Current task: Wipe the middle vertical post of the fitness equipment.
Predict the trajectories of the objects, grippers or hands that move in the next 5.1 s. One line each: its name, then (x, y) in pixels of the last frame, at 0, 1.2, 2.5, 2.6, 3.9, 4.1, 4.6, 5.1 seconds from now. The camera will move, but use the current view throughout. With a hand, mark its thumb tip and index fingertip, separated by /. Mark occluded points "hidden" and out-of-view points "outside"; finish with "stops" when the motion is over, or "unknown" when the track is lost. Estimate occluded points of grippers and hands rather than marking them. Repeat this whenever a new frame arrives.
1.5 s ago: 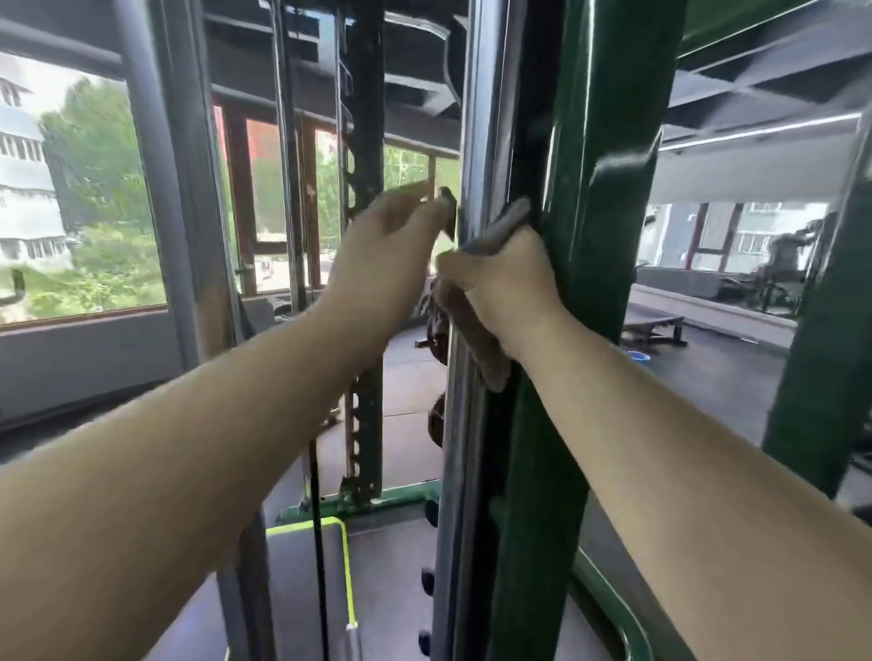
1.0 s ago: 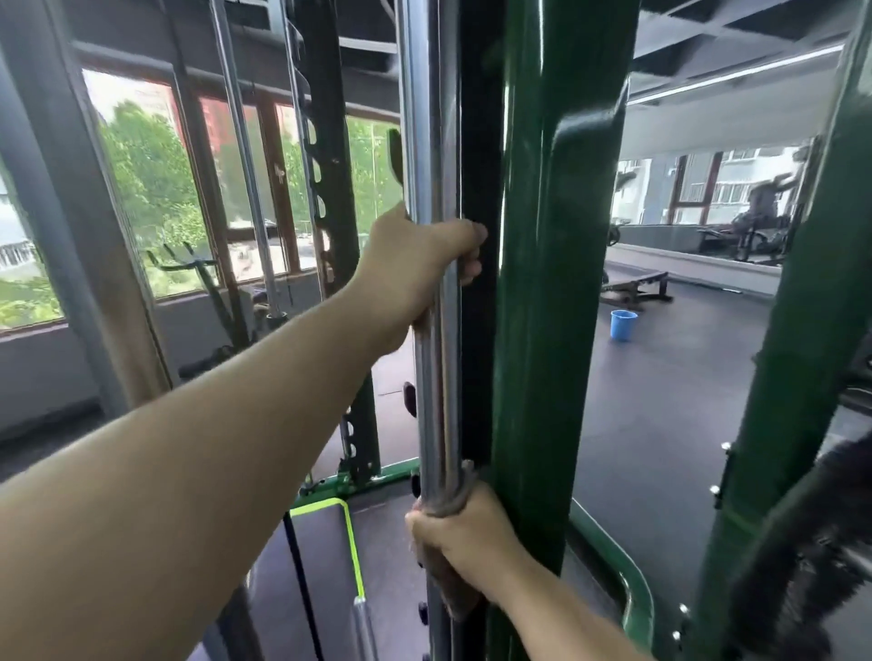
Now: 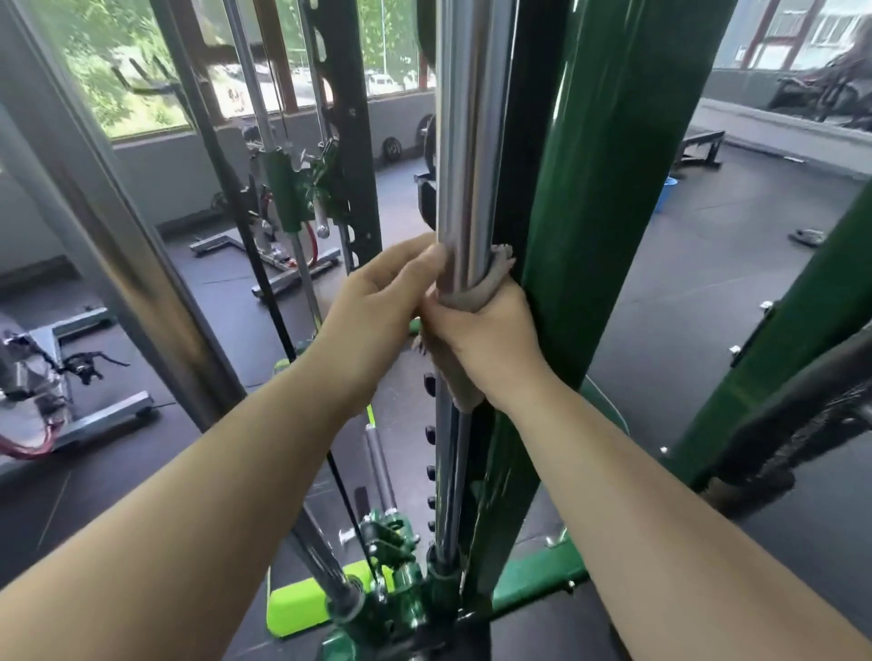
grey-brown cleaning cloth: (466, 307) (458, 432) (452, 500) (453, 486) (467, 468) (465, 515) (445, 505) (453, 515)
left hand: (440, 255)/(460, 250) (482, 422)/(464, 394) (464, 491)/(450, 483) (464, 477)/(451, 475) (430, 439)/(469, 451) (430, 472)/(468, 500) (439, 488)/(463, 467) (467, 504)/(455, 488)
right hand: (418, 306)/(428, 287) (523, 400)/(576, 369) (523, 470)/(528, 437) (521, 472)/(527, 438) (527, 483)/(533, 444) (528, 484)/(533, 439) (527, 485)/(536, 433) (525, 489)/(537, 434)

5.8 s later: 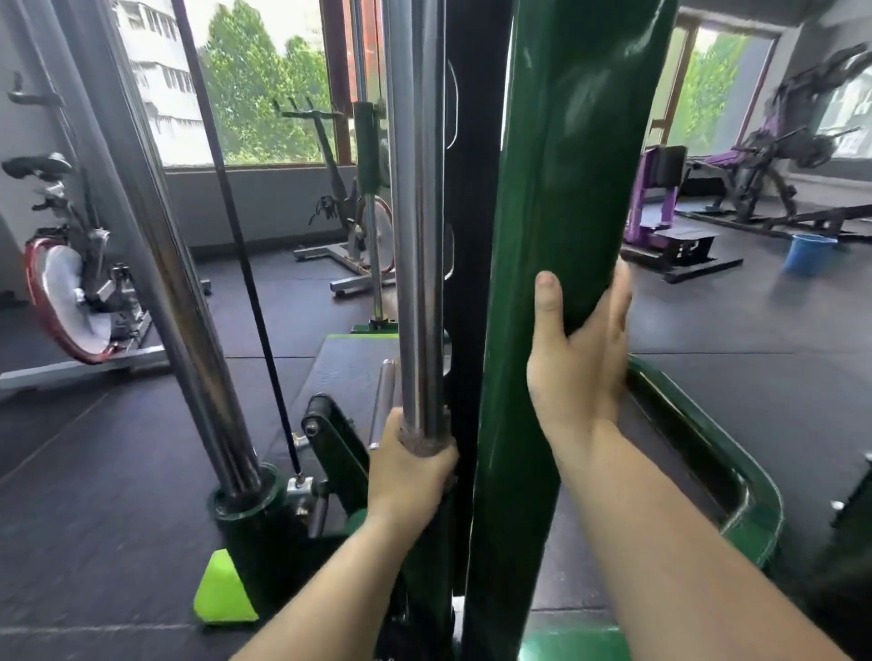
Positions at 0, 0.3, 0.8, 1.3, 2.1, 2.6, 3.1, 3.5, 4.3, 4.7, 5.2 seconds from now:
grey-brown cleaning cloth: (425, 442) (422, 310) (427, 459) (403, 505) (446, 503) (466, 559) (435, 528) (438, 536) (431, 556) (399, 538) (390, 508)
left hand: (453, 436)/(437, 411) (457, 305)/(419, 288) (455, 459)/(431, 436) (386, 532)/(404, 501) (388, 544)/(401, 479) (388, 560)/(396, 504) (378, 565)/(393, 496) (379, 558)/(417, 521) (391, 576)/(395, 516) (352, 500)/(365, 500) (401, 446)/(430, 468)
right hand: (548, 273)/(620, 248) (528, 369)/(609, 332) (523, 414)/(597, 381) (519, 426)/(587, 391) (445, 511)/(450, 488) (476, 550)/(466, 535) (435, 526)/(460, 518) (436, 522)/(439, 516) (434, 571)/(455, 540) (468, 562)/(472, 532) (535, 479)/(556, 440)

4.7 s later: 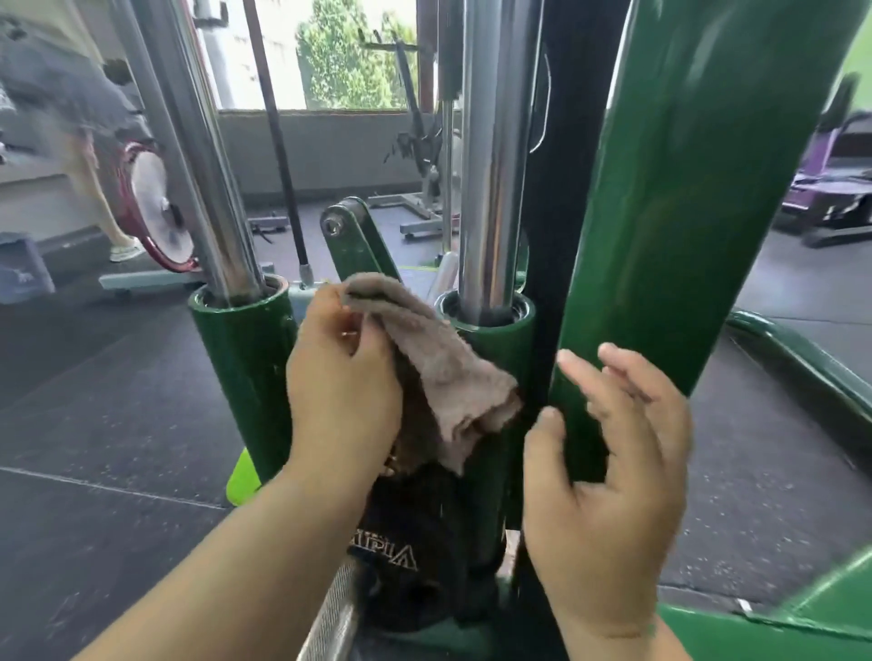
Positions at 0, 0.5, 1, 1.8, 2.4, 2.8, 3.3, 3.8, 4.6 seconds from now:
grey-brown cleaning cloth: (439, 371) (430, 335) (446, 337) (471, 336) (553, 311) (411, 311) (441, 317) (407, 384) (396, 432)
left hand: (374, 306)/(392, 300) (455, 241)/(496, 292) (440, 234)/(508, 294) (492, 299)/(497, 309) (536, 317)/(517, 298) (389, 267)/(402, 258) (442, 287)/(470, 288) (387, 392)/(387, 393) (386, 384)/(377, 423)
right hand: (547, 413)/(561, 361) (686, 287)/(716, 261) (669, 306)/(729, 291) (460, 433)/(532, 359) (468, 443)/(526, 367) (469, 455)/(545, 366) (457, 458)/(550, 365) (481, 441)/(539, 364) (476, 444)/(534, 363)

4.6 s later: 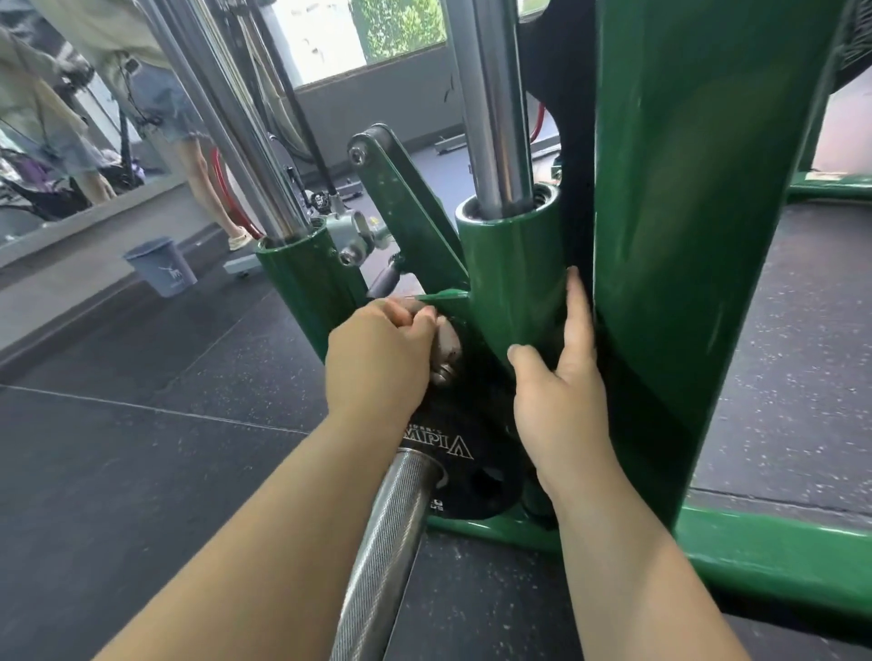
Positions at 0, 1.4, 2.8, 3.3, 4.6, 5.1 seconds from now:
grey-brown cleaning cloth: (440, 343) (421, 167) (437, 231) (430, 262) (466, 351) (501, 385)
left hand: (427, 301)/(421, 336) (391, 191)/(392, 180) (417, 268)/(434, 249) (386, 293)/(417, 283) (440, 376)/(478, 384) (411, 350)/(406, 326)
right hand: (517, 347)/(568, 256) (518, 375)/(564, 256) (513, 378)/(566, 258) (511, 378)/(561, 258) (474, 365)/(475, 355) (478, 400)/(484, 405)

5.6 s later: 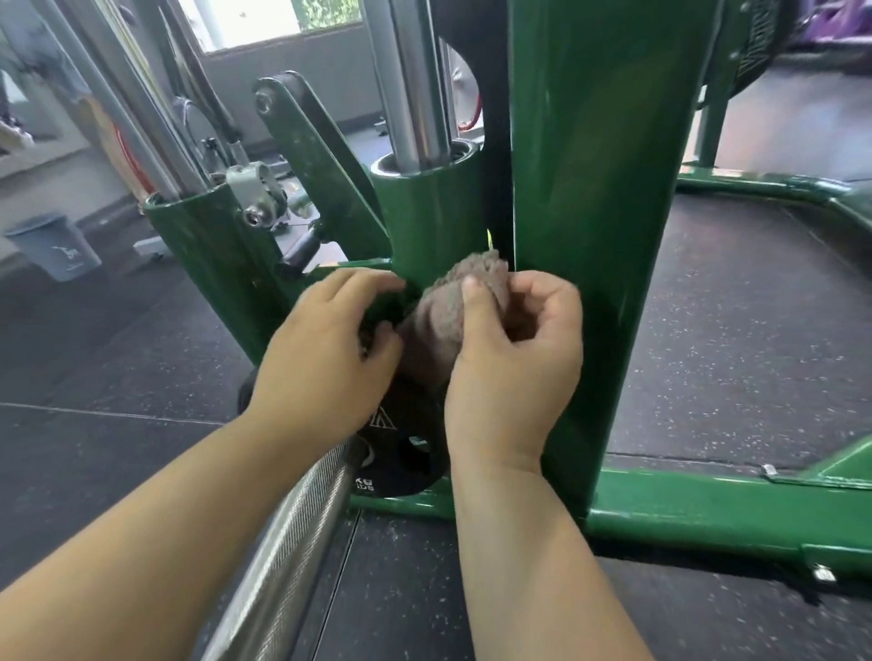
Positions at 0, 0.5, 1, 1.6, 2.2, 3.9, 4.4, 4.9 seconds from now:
grey-brown cleaning cloth: (450, 311) (511, 333) (477, 362) (493, 395) (489, 371) (479, 476) (453, 475) (429, 475)
left hand: (382, 326)/(396, 280) (473, 352)/(475, 337) (420, 318)/(419, 303) (400, 336)/(421, 329) (404, 340)/(412, 348) (458, 464)/(443, 463) unknown
right hand: (475, 288)/(492, 286) (503, 316)/(491, 345) (461, 349)/(476, 348) (483, 406)/(491, 388) (482, 387)/(494, 366) (508, 480)/(496, 479) (494, 470)/(495, 472) (494, 479)/(492, 469)

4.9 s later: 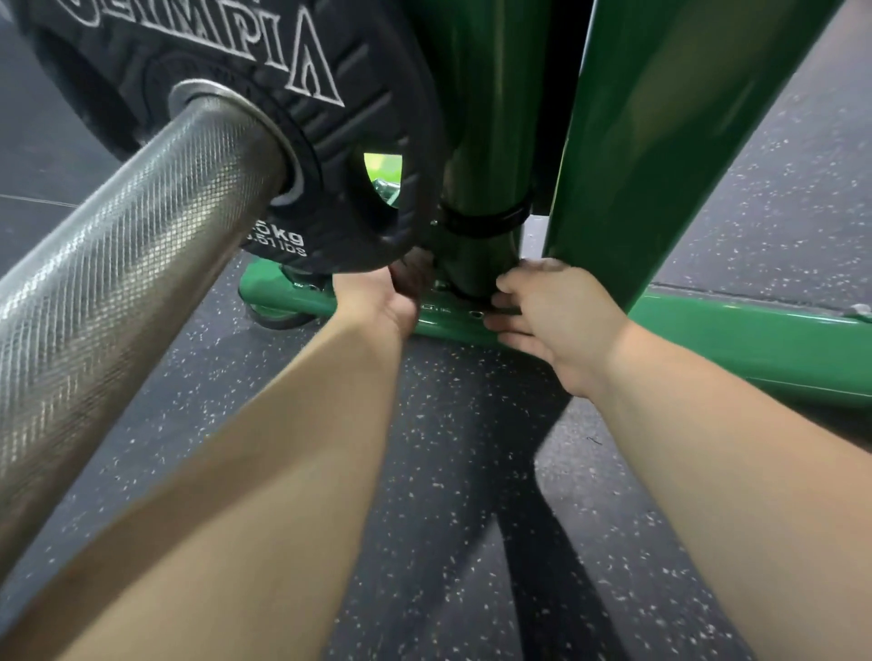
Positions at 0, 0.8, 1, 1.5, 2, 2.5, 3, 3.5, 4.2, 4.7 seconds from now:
grey-brown cleaning cloth: (411, 273) (458, 260) (469, 254) (487, 281) (495, 303) (503, 292) (404, 284) (381, 266) (338, 303) (309, 304)
left hand: (394, 250)/(410, 239) (453, 275)/(442, 246) (473, 257)/(468, 241) (453, 260)/(459, 266) (388, 292)/(399, 293) (438, 318)/(446, 313) (387, 285)/(397, 274) (380, 251)/(370, 263) (324, 295)/(318, 295) (308, 306)/(305, 296)
right hand: (500, 280)/(499, 268) (543, 287)/(526, 293) (548, 277)/(518, 289) (496, 274)/(502, 266) (510, 296)/(528, 298) (519, 276)/(521, 278) (585, 277)/(596, 298) (570, 271)/(618, 291) (568, 290)/(609, 299) (567, 302)/(601, 307)

